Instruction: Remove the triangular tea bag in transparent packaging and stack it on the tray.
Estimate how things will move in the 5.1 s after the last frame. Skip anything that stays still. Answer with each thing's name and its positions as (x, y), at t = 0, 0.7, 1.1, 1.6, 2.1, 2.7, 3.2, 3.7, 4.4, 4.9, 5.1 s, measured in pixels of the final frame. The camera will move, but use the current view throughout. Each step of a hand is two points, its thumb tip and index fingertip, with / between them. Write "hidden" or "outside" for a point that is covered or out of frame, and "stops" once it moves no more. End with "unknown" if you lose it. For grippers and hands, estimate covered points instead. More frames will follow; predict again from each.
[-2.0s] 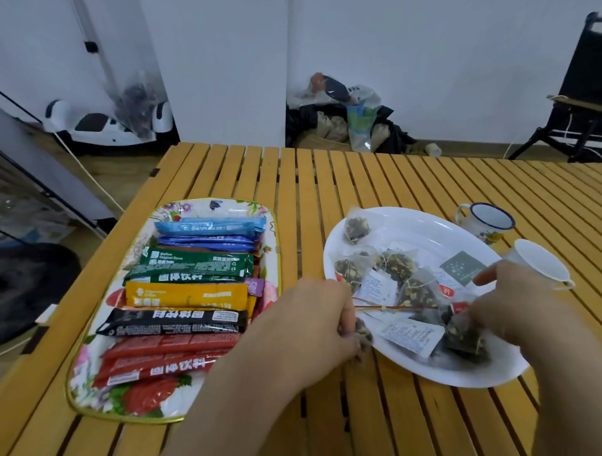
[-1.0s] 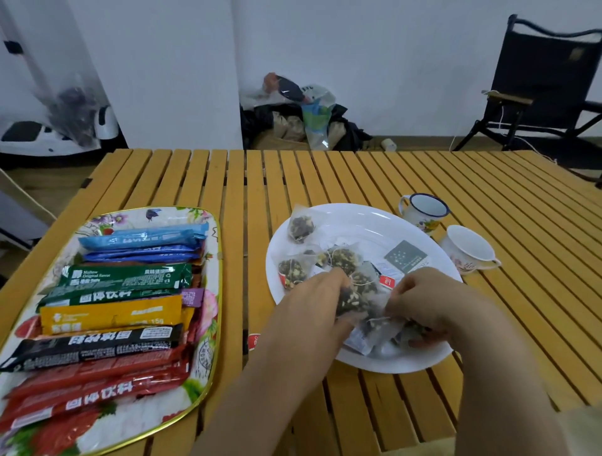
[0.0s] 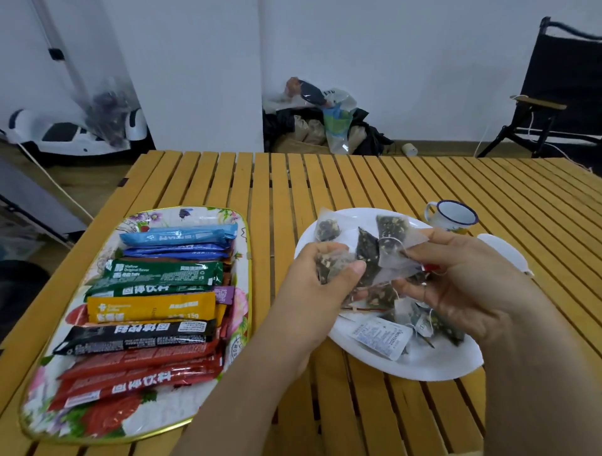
pyramid tea bag: (334, 266) (16, 268) outside (29, 323) (60, 348) (68, 355) (68, 359) (73, 365) (119, 367) stops
bunch of pyramid tea bags: (388, 244) (154, 212) (146, 252) (187, 244) (128, 291) (97, 315) (106, 314) (103, 315) (158, 308) stops
left hand: (364, 262)/(352, 248) (22, 234)/(36, 228) outside/(16, 252) (84, 284)/(91, 298) (51, 348)/(52, 323) (71, 367)/(47, 349) (59, 364)/(51, 357) (69, 372)/(55, 369) (36, 375)/(43, 344) (93, 355)/(101, 293) (102, 357)/(106, 299)
right hand: (396, 251)/(386, 240) (170, 210)/(157, 210) (161, 247)/(144, 252) (200, 239)/(194, 238) (152, 255)/(143, 259) (95, 301)/(91, 292) (148, 296)/(141, 260) (146, 300)/(120, 293) (258, 308)/(259, 302) (280, 307)/(282, 298) (289, 307)/(286, 301)

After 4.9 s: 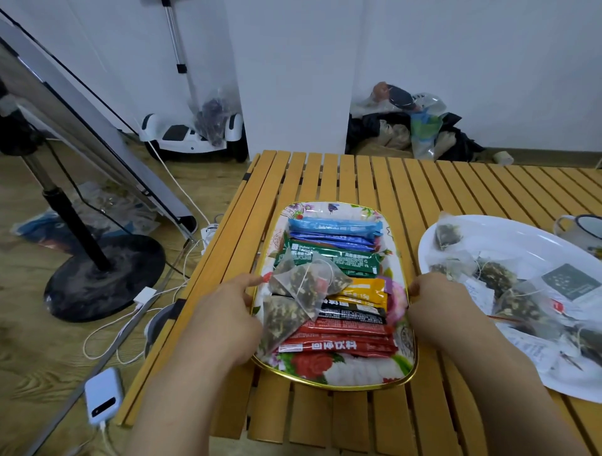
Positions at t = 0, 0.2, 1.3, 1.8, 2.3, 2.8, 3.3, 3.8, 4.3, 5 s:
pyramid tea bag: hidden hidden hidden (476, 271) (481, 268) (387, 233) (357, 319) (345, 329) (346, 323) (346, 333)
bunch of pyramid tea bags: (512, 293) (512, 293) (512, 293) (499, 288) (481, 272) (521, 213) (435, 180) (367, 291) (373, 287) (338, 282)
left hand: (264, 313)/(264, 264) (269, 315)/(266, 270) (462, 285)/(481, 258) (463, 258)/(481, 242) (467, 253)/(477, 252) (385, 196)/(374, 177) (360, 311)/(356, 289) (363, 326)/(353, 305) (368, 322)/(363, 275) (355, 337)/(356, 245)
right hand: (410, 300)/(407, 292) (421, 301)/(412, 296) (596, 317)/(596, 309) (492, 289)/(506, 281) (502, 272)/(500, 281) (535, 208)/(542, 209) (447, 178)/(472, 180) (361, 292)/(371, 290) (372, 282)/(380, 277) (459, 245)/(454, 202)

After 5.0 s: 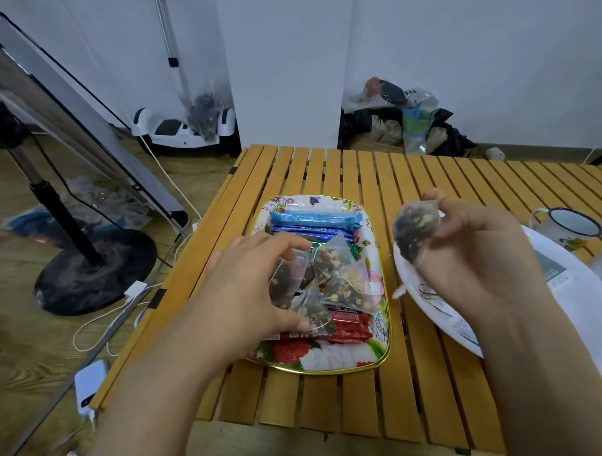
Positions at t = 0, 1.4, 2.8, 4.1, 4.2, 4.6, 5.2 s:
pyramid tea bag: (423, 226) (423, 226) (439, 227) (286, 289) (288, 286) (283, 280) (294, 279)
pyramid tea bag with red tag: (430, 262) (430, 262) (451, 247) (302, 345) (304, 362) (298, 401) (298, 401)
pyramid tea bag with red tag: hidden (505, 282) (529, 279) (318, 237) (316, 238) (308, 235) (307, 237)
left hand: (321, 322)/(324, 234) (404, 271)/(429, 266) (444, 228)/(435, 222) (305, 313)/(299, 273) (305, 315)/(301, 262) (303, 298)/(294, 269) (308, 295)/(313, 236)
right hand: (419, 233)/(416, 192) (520, 262)/(496, 250) (552, 262)/(545, 260) (327, 242)/(324, 236) (329, 240)/(322, 234) (334, 218)/(316, 215) (346, 224)/(333, 214)

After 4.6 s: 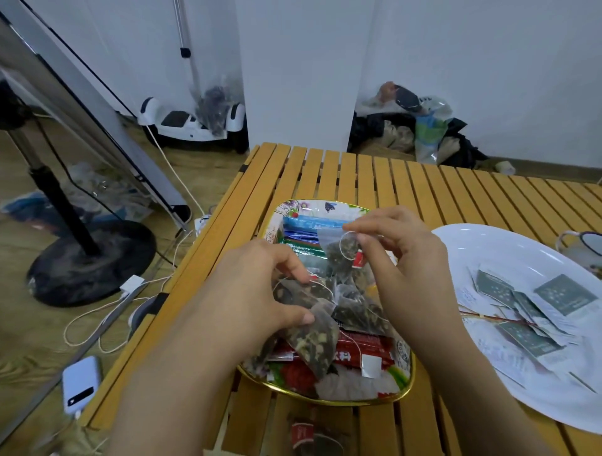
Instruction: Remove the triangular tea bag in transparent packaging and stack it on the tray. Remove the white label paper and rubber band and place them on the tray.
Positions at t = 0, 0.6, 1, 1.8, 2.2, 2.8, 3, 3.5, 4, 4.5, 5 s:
pyramid tea bag: (301, 295) (313, 296) stops
pyramid tea bag with red tag: (315, 440) (315, 440) (314, 451) (376, 263) (366, 272) (386, 271) (390, 273) (384, 269) stops
pyramid tea bag with red tag: (342, 252) (321, 249) stops
left hand: (323, 319)/(315, 285) (330, 316)/(339, 249) (314, 302)/(327, 261) (330, 298)/(336, 241) (350, 310)/(360, 235) (355, 320)/(349, 251) (362, 315)/(344, 216) (265, 248)/(279, 230) (355, 241)/(377, 222) (527, 351)/(503, 319) (538, 370)/(512, 322)
right hand: (362, 231)/(342, 225) (377, 239)/(362, 226) (314, 435)/(281, 398) (395, 251)/(395, 259) (380, 271)/(373, 258) (382, 274)/(390, 235) (394, 276)/(387, 250) (407, 271)/(397, 235) (477, 281)/(452, 265) (527, 344)/(538, 299) (521, 301)/(551, 302)

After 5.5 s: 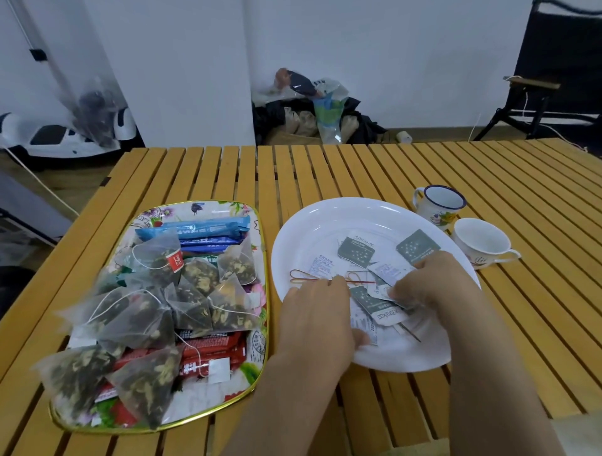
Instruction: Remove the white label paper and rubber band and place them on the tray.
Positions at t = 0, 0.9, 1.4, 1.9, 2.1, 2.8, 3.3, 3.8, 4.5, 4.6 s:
white paper packet: (363, 325) (362, 325) (326, 277) (310, 273) (297, 277) hidden hidden hidden hidden hidden
bunch of grey and white paper packets: (395, 287) (408, 254) (412, 232) (343, 266) (329, 267) (305, 279) (304, 277) (308, 276) (283, 269) (279, 267)
grey and white paper packet: hidden (397, 292) (397, 292) (397, 292) (397, 292) hidden hidden (367, 253) (317, 274) (310, 273)
left hand: (374, 324)/(351, 286) (364, 324)/(348, 298) (353, 285)/(323, 267) (350, 285)/(340, 255) (333, 279)/(330, 258) (304, 269)/(307, 257) (300, 266)/(306, 253) (303, 262)/(306, 253) (315, 268)/(310, 249) (311, 267)/(303, 245)
right hand: (388, 293)/(411, 277) (409, 265)/(416, 264) (411, 237)/(399, 226) (347, 269)/(345, 251) (342, 262)/(348, 251) (335, 265)/(352, 266) (390, 280)/(398, 261) (377, 240)/(376, 226) (367, 264)/(369, 259) (375, 295)/(382, 283)

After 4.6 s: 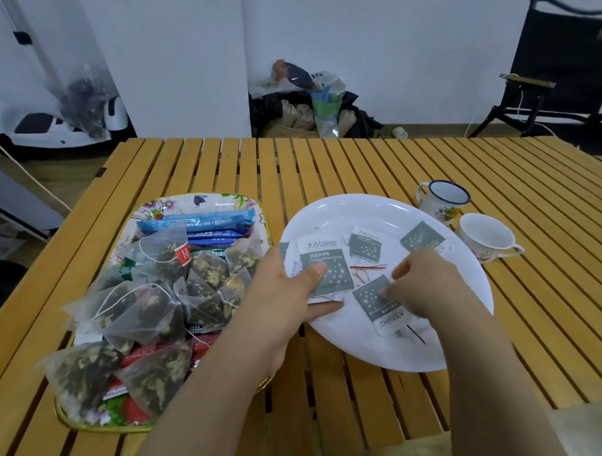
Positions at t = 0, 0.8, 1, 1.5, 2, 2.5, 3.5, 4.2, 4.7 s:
bunch of grey and white paper packets: (292, 260) (295, 253) (296, 251) (288, 253) (292, 255) (278, 248) (288, 250) (285, 257) (265, 244)
grey and white paper packet: (382, 305) (348, 258) (342, 262) (326, 262) (331, 268) (316, 258) (316, 261) hidden hidden
grey and white paper packet: (415, 308) (415, 308) (415, 308) (403, 307) (396, 305) (355, 256) (355, 242) (323, 250) (298, 233)
grey and white paper packet: (424, 240) (424, 240) (424, 240) (424, 240) (424, 240) (424, 240) hidden (416, 238) (395, 249)
left hand: (324, 261)/(315, 238) (317, 243)/(328, 237) (331, 243)/(333, 240) (322, 250)/(323, 239) (323, 253)/(324, 244) (309, 246)/(311, 234) (315, 246)/(323, 237) (321, 252)/(319, 240) (299, 235)/(298, 225)
right hand: (384, 289)/(389, 277) (350, 255)/(364, 251) (346, 253)/(359, 258) (395, 291)/(415, 276) (400, 286)/(411, 280) (357, 244)/(359, 243) (354, 218)/(348, 219) (411, 252)/(425, 233) (405, 260)/(404, 253)

